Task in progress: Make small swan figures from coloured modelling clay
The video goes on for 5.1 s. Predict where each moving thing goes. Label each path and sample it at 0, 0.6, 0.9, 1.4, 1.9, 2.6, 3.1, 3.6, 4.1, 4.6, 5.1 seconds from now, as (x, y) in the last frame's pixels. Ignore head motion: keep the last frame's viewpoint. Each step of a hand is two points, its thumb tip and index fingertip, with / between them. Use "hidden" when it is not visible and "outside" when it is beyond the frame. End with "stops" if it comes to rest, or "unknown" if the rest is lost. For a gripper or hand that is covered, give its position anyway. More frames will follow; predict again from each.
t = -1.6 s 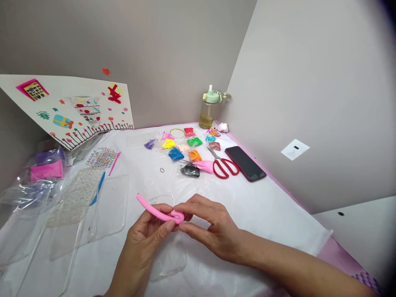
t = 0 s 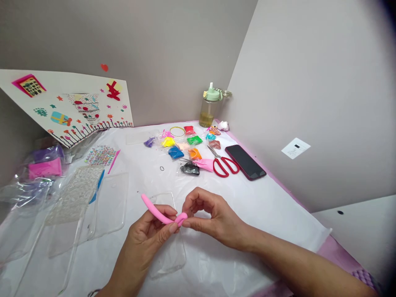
pink modelling clay piece: (165, 217) (170, 220) (169, 219) (169, 219) (169, 219) (175, 212) (178, 214) (177, 215) (177, 220) (177, 217) (177, 221)
left hand: (178, 219)/(177, 216) (184, 223)/(183, 219) (180, 219)/(181, 219) (177, 218)/(179, 220) (177, 216)/(178, 215) (159, 207)/(160, 199) (164, 210)/(168, 207) (171, 214)/(174, 206) (172, 219)/(175, 216) (174, 218)/(176, 214) (178, 223)/(179, 223)
right hand: (181, 228)/(185, 216) (181, 223)/(180, 221) (179, 230)/(179, 221) (179, 225)/(177, 221) (178, 225)/(174, 219) (180, 221)/(175, 206) (180, 221)/(173, 218) (178, 225)/(169, 223) (177, 232)/(170, 231) (178, 226)/(177, 224) (181, 221)/(182, 223)

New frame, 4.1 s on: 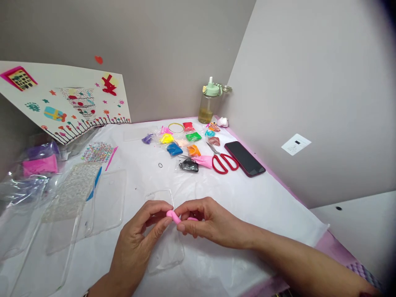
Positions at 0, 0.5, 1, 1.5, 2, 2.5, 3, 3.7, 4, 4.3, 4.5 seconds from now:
pink modelling clay piece: (175, 217) (175, 214) (175, 217) (176, 219) (181, 207) (175, 209) (177, 215) (177, 215) (180, 218) (181, 221) (181, 217)
left hand: (170, 216)/(172, 213) (172, 215)/(174, 211) (176, 220)/(177, 219) (176, 221)/(169, 223) (170, 215)/(173, 205) (169, 214)/(168, 208) (171, 214)/(168, 209) (173, 213)/(172, 210) (174, 213)/(173, 210) (178, 216)/(179, 212) (179, 217)/(179, 206)
right hand: (174, 230)/(168, 228) (176, 223)/(174, 221) (178, 218)/(180, 220) (177, 226)/(179, 218) (182, 211)/(184, 205) (180, 212)/(181, 207) (178, 219)/(180, 213) (177, 222)/(181, 219) (177, 226)/(181, 218) (174, 234)/(178, 216) (175, 228)/(180, 213)

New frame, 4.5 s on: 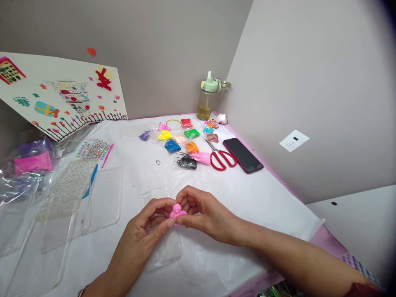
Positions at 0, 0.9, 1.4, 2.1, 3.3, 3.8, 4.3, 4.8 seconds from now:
pink modelling clay piece: (178, 214) (179, 216) (180, 217) (172, 207) (168, 208) (148, 197) (155, 205) (151, 206)
left hand: (175, 214)/(176, 203) (176, 215)/(170, 200) (176, 215)/(173, 202) (172, 212)/(166, 193) (165, 208)/(163, 191) (149, 202)/(147, 183) (156, 208)/(156, 194) (151, 209)/(150, 199)
right hand: (172, 225)/(177, 210) (173, 212)/(176, 214) (174, 207)/(175, 211) (172, 221)/(172, 207) (171, 223)/(169, 202) (172, 225)/(168, 214) (173, 224)/(169, 214) (170, 241)/(164, 227)

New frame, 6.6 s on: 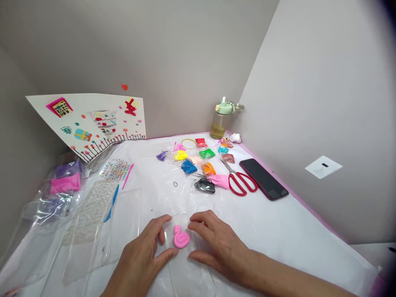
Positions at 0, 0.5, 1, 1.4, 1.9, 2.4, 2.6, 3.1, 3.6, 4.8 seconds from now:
bag of black clay: (205, 186) (205, 186) (205, 186) (205, 186) (205, 186) (199, 185) (193, 213) (182, 233) (181, 235) (211, 198)
left hand: (170, 247)/(170, 224) (177, 244)/(179, 223) (165, 236)/(168, 237) (158, 231)/(159, 233) (157, 229)/(159, 231) (155, 229)/(154, 218) (160, 233)/(162, 228) (170, 238)/(168, 241) (174, 243)/(175, 232) (178, 238)/(182, 247)
right hand: (191, 257)/(187, 232) (188, 245)/(186, 236) (220, 219)/(223, 228) (208, 166)/(211, 160) (209, 160)/(210, 161) (200, 195)/(194, 181) (193, 222)/(183, 200) (185, 234)/(177, 224) (186, 235)/(177, 227) (185, 242)/(178, 233)

